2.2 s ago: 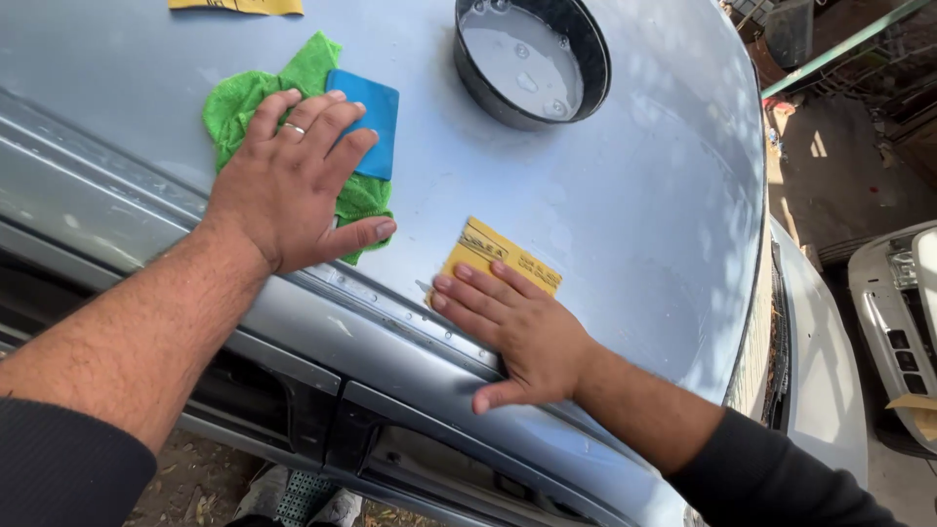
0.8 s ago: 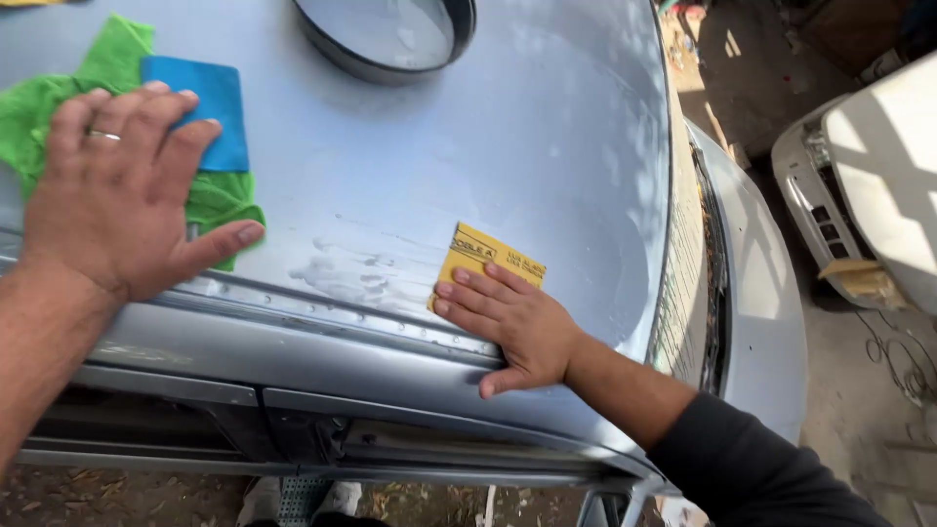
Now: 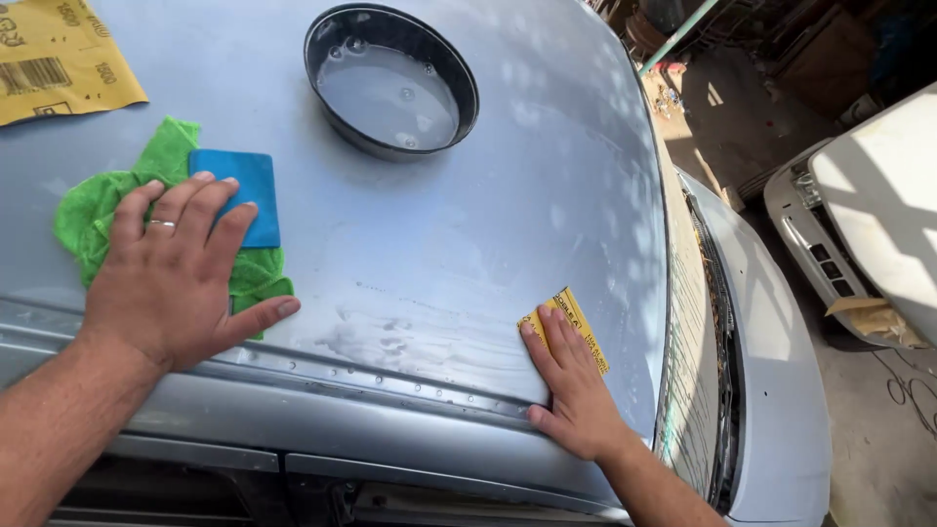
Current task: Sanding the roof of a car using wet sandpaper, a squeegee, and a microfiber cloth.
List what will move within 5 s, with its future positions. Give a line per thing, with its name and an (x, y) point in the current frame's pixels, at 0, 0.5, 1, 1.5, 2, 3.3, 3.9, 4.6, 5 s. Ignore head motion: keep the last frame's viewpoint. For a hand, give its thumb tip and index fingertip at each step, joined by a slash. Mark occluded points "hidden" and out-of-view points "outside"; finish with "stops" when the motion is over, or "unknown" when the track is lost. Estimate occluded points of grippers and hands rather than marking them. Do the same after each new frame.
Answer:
folded yellow sandpaper with dark grit side: (564, 334) (539, 245) (493, 299) (500, 279) (570, 291) (615, 277) (610, 287) (622, 266) (621, 219)
left hand: (284, 289)/(228, 195) (292, 289)/(239, 192) (295, 291)/(240, 196) (282, 290)/(236, 198) (279, 292)/(240, 204) (265, 301)/(229, 214) (282, 298)/(246, 207) (293, 299)/(255, 210) (296, 297)/(257, 209)
right hand: (523, 385)/(527, 304) (498, 310)/(516, 240) (455, 368)/(464, 278) (453, 335)/(475, 249) (518, 355)/(539, 284) (563, 311)/(589, 254) (569, 303)/(601, 247) (578, 284)/(609, 236) (589, 249)/(618, 209)

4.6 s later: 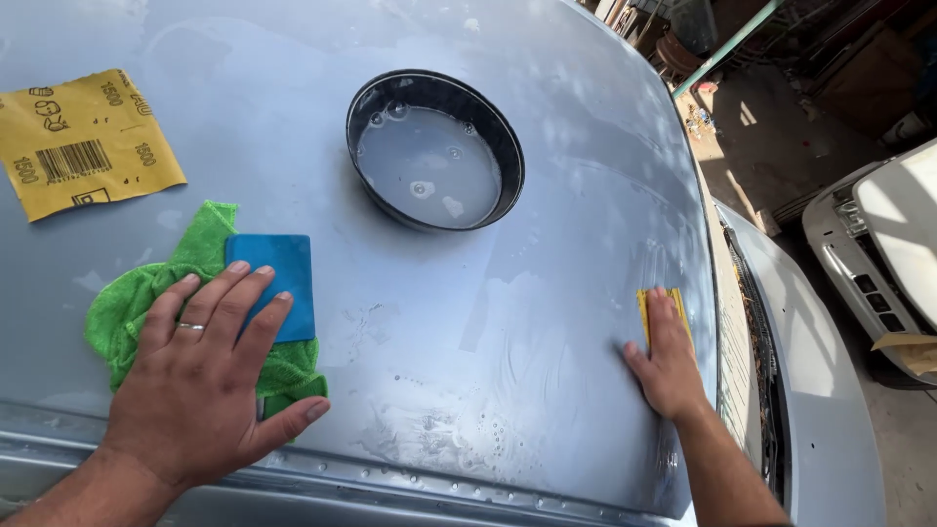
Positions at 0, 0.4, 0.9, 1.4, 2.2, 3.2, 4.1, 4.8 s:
folded yellow sandpaper with dark grit side: (665, 324) (661, 270) (642, 343) (613, 262) (596, 290) (478, 149) (606, 149) (596, 297)
right hand: (616, 343)/(649, 289) (627, 304)/(656, 258) (598, 333)/(628, 277) (571, 304)/(598, 245) (548, 303)/(577, 244) (503, 125)/(523, 122) (629, 192)/(628, 183) (548, 305)/(597, 238)

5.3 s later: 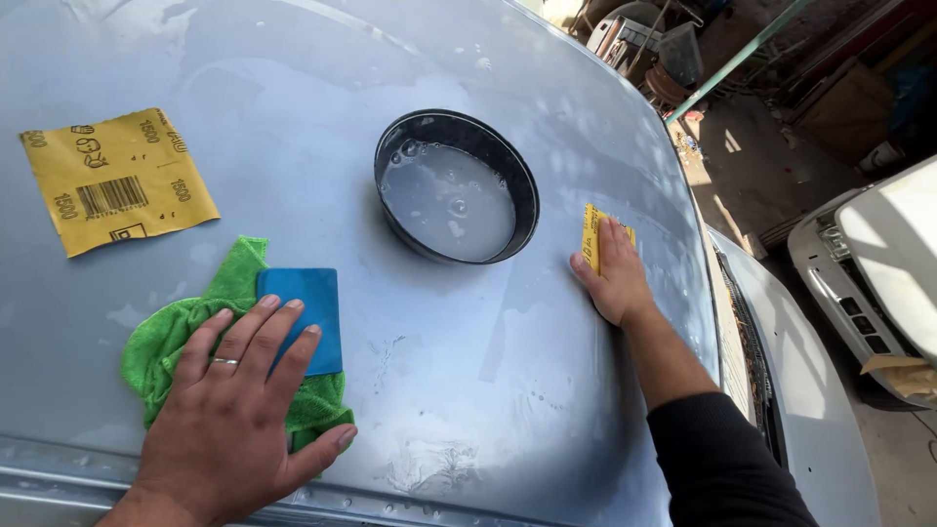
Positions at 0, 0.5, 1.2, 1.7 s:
folded yellow sandpaper with dark grit side: (606, 243) (578, 315) (560, 291) (608, 265)
right hand: (571, 291)/(611, 240) (544, 320)/(587, 252) (540, 289)/(569, 237) (560, 282)/(598, 240)

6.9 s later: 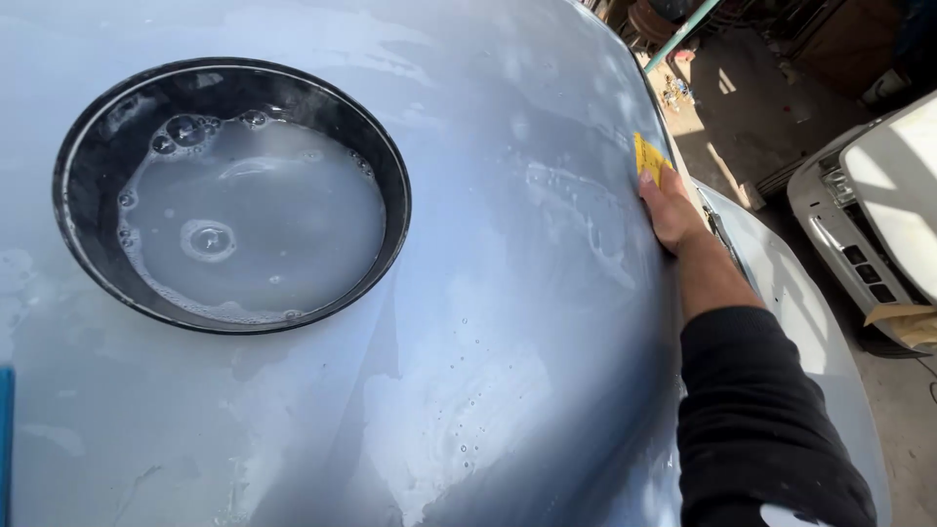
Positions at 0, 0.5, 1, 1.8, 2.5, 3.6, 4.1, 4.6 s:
folded yellow sandpaper with dark grit side: (653, 164) (623, 213) (621, 207) outside outside stops
green microfiber cloth: hidden hidden outside outside outside (630, 157) (563, 224) (397, 238)
right hand: (646, 202)/(668, 178) (618, 182)/(645, 158) (598, 226)/(639, 195) outside outside (621, 142)/(644, 126) (568, 237)/(577, 197) (379, 297)/(402, 224)

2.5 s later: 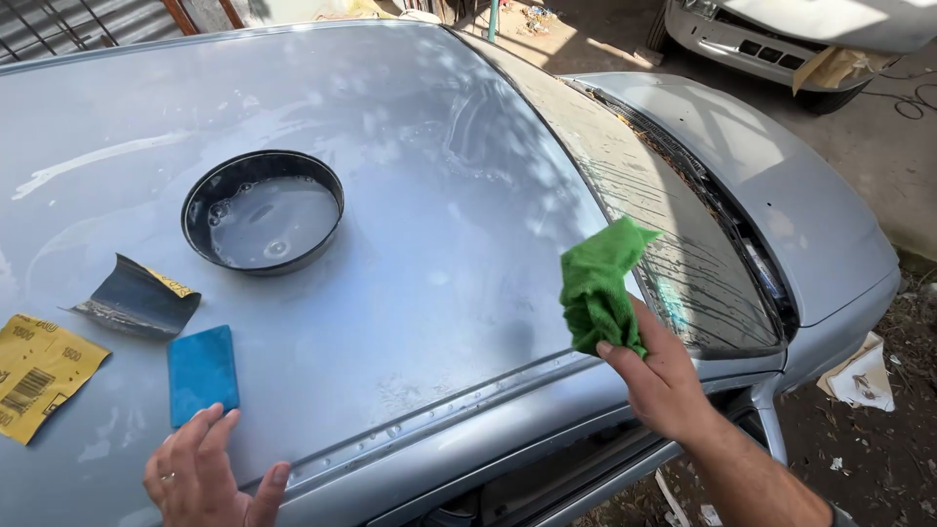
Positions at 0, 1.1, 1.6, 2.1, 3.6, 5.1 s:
green microfiber cloth: (603, 287) (473, 79) (459, 140) (377, 211) (595, 291) (572, 293)
left hand: (280, 459)/(229, 415) (176, 454)/(175, 437) (180, 472)/(184, 455) (198, 515)/(196, 494) (295, 429)/(240, 403) (265, 446)/(220, 418)
right hand: (596, 346)/(588, 296) (455, 75)/(463, 57) (452, 139)/(444, 118) (377, 221)/(364, 185) (580, 298)/(579, 266) (577, 310)/(559, 277)

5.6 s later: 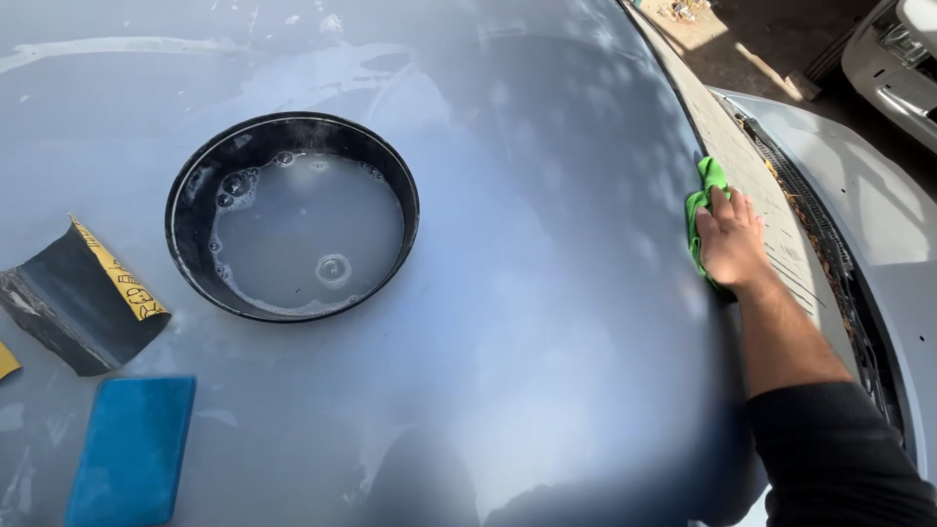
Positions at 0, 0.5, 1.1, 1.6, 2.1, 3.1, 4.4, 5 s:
green microfiber cloth: (709, 220) (444, 79) (313, 494) outside (301, 408) outside outside outside
blue rectangular squeegee: (133, 451) (133, 451) (133, 451) (97, 468) (143, 449) outside stops
right hand: (702, 214)/(717, 191) (448, 86)/(434, 56) outside/(307, 437) outside (276, 410)/(330, 355) outside (606, 525)/(624, 497) (617, 515)/(631, 490)

